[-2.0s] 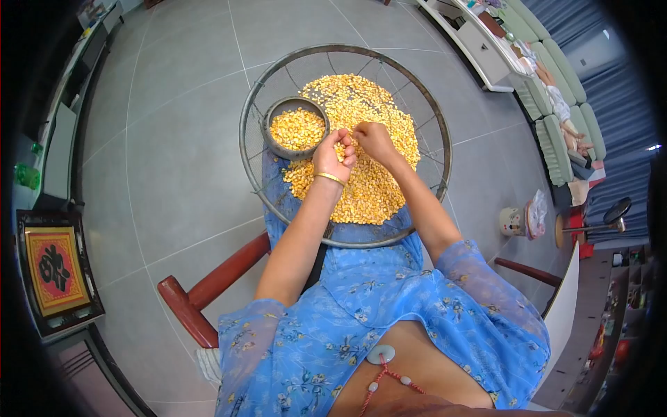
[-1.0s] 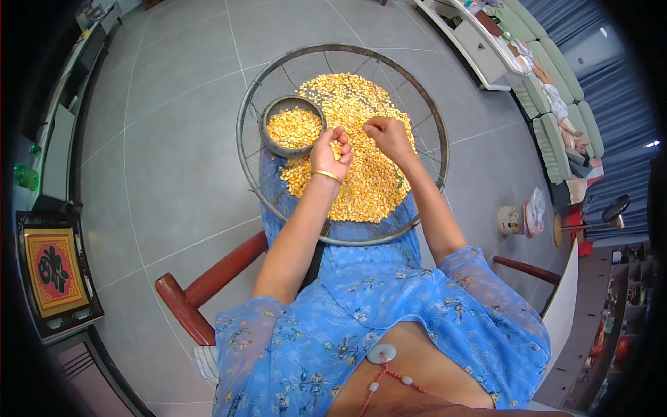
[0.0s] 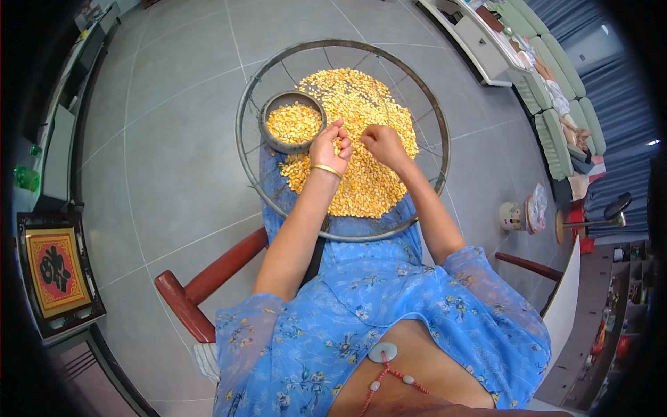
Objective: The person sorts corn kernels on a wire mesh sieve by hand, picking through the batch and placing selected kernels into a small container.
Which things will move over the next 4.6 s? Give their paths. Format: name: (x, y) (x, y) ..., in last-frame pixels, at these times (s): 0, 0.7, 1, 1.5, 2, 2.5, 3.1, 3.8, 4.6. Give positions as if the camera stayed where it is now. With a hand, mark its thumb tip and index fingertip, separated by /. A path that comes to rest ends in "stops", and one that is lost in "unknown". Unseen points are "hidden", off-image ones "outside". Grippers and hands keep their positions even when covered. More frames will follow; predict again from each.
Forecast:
left hand: (334, 125)/(340, 121) (335, 124)/(342, 124) (335, 124)/(341, 123) (333, 122)/(342, 123) (332, 124)/(340, 124) (329, 128)/(335, 127) (337, 131)/(345, 133) (340, 130)/(345, 130) (344, 131)/(352, 133)
right hand: (363, 139)/(364, 139) (350, 126)/(354, 124) (354, 127)/(357, 128) (353, 134)/(348, 132) (352, 139)/(355, 139) (369, 127)/(366, 131) (358, 133)/(354, 128) (378, 124)/(379, 129) (365, 119)/(365, 118)

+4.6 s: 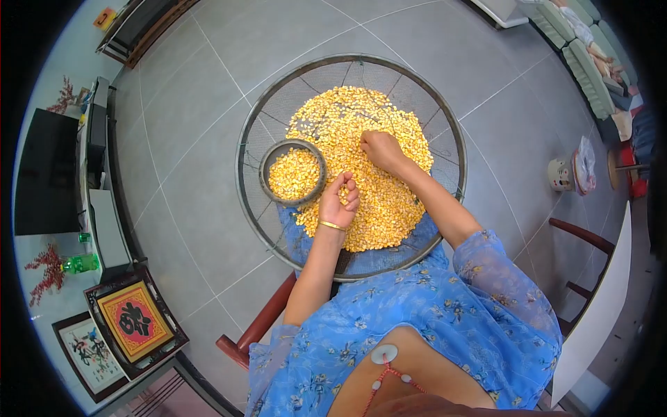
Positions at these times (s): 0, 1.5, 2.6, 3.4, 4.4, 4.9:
right hand: (363, 144)/(365, 141) (359, 148)/(365, 146) (335, 148)/(336, 147) (353, 155)/(347, 150) (334, 182)/(331, 179) (353, 178)/(346, 175)

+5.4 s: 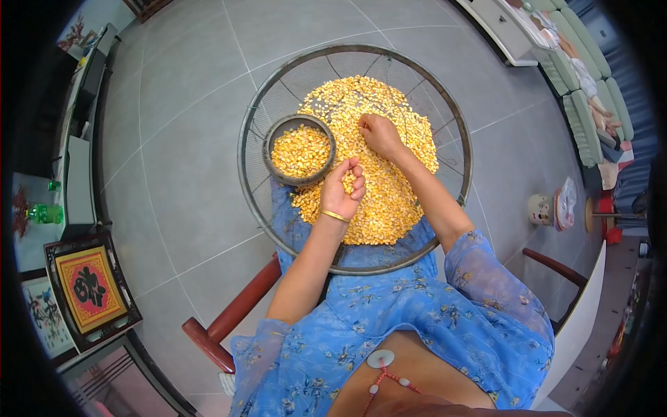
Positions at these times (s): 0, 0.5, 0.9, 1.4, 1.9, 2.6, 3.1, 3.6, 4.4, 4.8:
right hand: (362, 128)/(363, 127) (363, 138)/(360, 135) (358, 138)/(356, 133) (360, 166)/(359, 158) (387, 161)/(384, 156) (386, 136)/(387, 135) (399, 144)/(395, 139) (396, 140)/(394, 135) (389, 138)/(391, 138) (368, 164)/(370, 164)

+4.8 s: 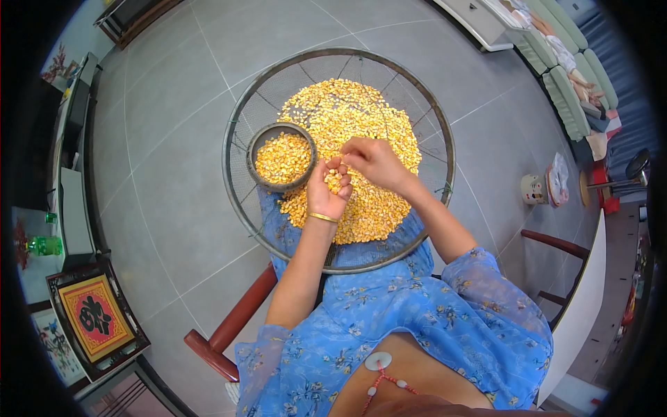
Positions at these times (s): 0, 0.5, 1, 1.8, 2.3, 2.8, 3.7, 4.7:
right hand: (347, 161)/(349, 161) (346, 197)/(341, 191) (366, 190)/(368, 188) (360, 188)/(359, 189) (361, 181)/(360, 178) (367, 175)/(366, 174) (347, 186)/(348, 187) (342, 159)/(342, 157)

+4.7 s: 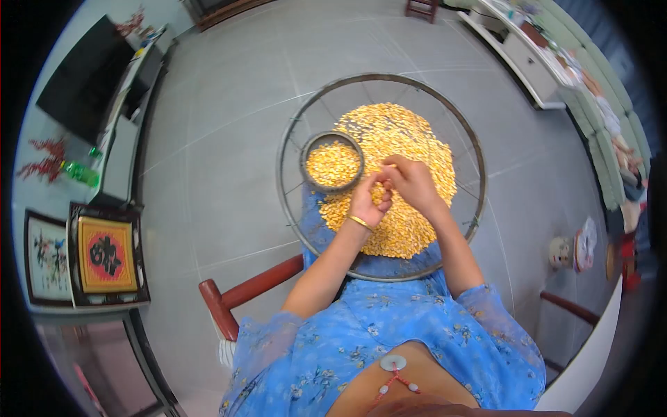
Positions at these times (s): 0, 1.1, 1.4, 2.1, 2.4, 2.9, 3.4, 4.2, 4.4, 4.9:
few yellow corn kernels: hidden hidden hidden hidden hidden (351, 171) (354, 174) (358, 172) (352, 173) (366, 163)
left hand: (374, 172)/(383, 174) (337, 139)/(342, 141) (335, 148)/(341, 145) (344, 157)/(351, 155) (352, 158)/(361, 160) (347, 157)/(355, 159) (351, 159)/(360, 161) (354, 158)/(364, 161) (349, 159)/(358, 161) (363, 149)/(372, 151)
right hand: (384, 171)/(384, 169) (358, 201)/(355, 197) (365, 209)/(363, 208) (386, 171)/(386, 172) (376, 161)/(376, 160) (385, 182)/(386, 183) (378, 172)/(381, 174) (375, 161)/(376, 160) (373, 182)/(376, 179) (398, 149)/(397, 153)

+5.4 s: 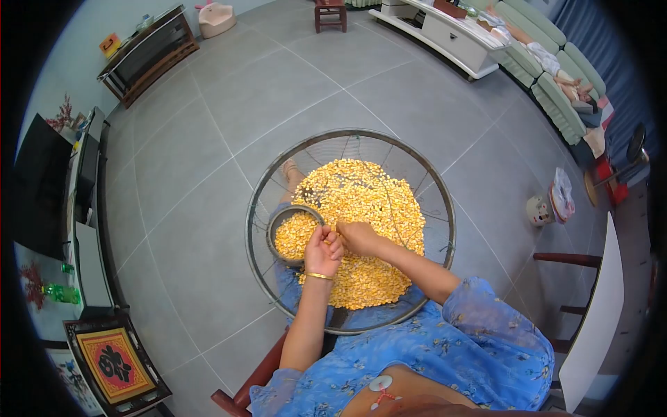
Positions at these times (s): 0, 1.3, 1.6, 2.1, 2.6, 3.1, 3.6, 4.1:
right hand: (340, 234)/(344, 232) (360, 226)/(365, 227) (338, 233)/(338, 229) (350, 236)/(354, 234) (349, 221)/(349, 221) (346, 232)/(351, 231) (350, 240)/(356, 235) (334, 232)/(336, 234)

